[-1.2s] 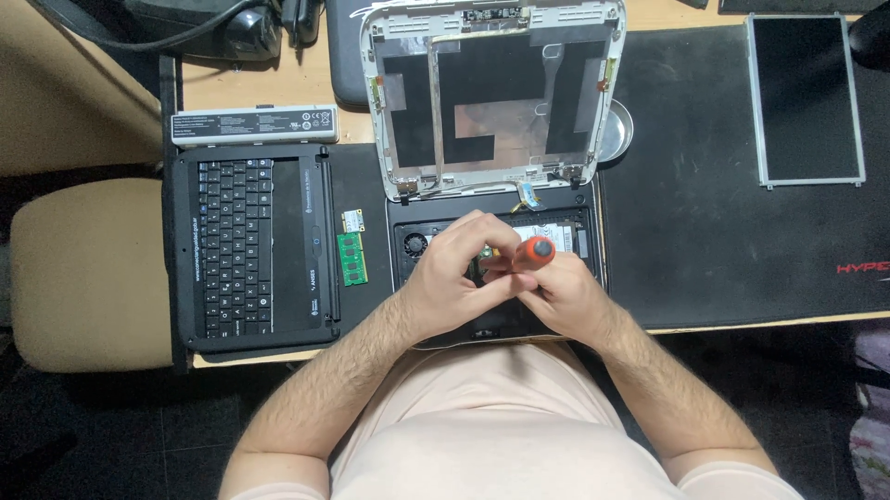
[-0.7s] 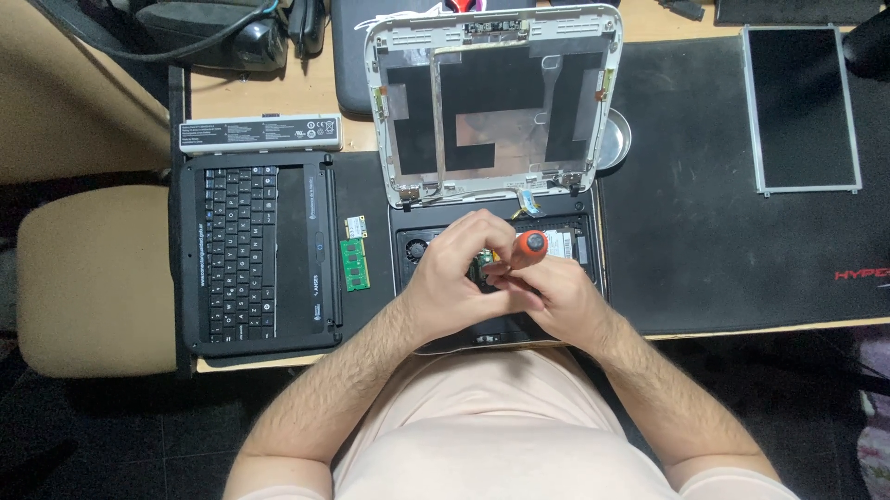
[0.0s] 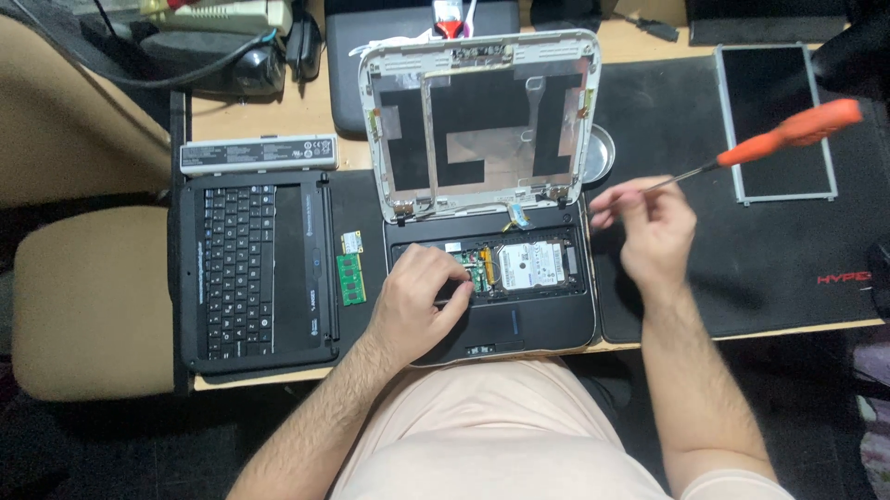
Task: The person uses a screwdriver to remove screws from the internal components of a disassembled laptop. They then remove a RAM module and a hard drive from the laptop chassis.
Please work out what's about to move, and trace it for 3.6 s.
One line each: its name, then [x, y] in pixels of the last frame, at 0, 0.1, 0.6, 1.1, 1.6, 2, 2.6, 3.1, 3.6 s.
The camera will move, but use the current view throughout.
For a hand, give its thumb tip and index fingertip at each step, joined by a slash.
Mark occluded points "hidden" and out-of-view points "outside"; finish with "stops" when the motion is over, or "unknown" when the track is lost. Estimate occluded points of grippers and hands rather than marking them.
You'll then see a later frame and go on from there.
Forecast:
orange-handled screwdriver: [731, 157] [757, 144] [761, 128] [648, 172] [643, 182] stops
laptop hard drive with white label: [531, 265] [531, 265] [531, 265] [531, 265] [531, 265] [531, 262] [532, 260] [578, 272] [468, 282]
left hand: [470, 281]/[469, 278] [470, 282]/[469, 279] [465, 287]/[472, 283] [469, 283]/[470, 280] [470, 284]/[469, 279] [493, 317]/[480, 244] [493, 319]/[478, 241] [494, 320]/[476, 240] [480, 324]/[446, 257]
right hand: [628, 190]/[613, 194] [659, 162]/[633, 170] [679, 134]/[653, 139] [645, 229]/[653, 210] [555, 266]/[573, 262] [565, 255]/[567, 263] [550, 261]/[577, 228] [602, 257]/[611, 223] [503, 280]/[516, 223]

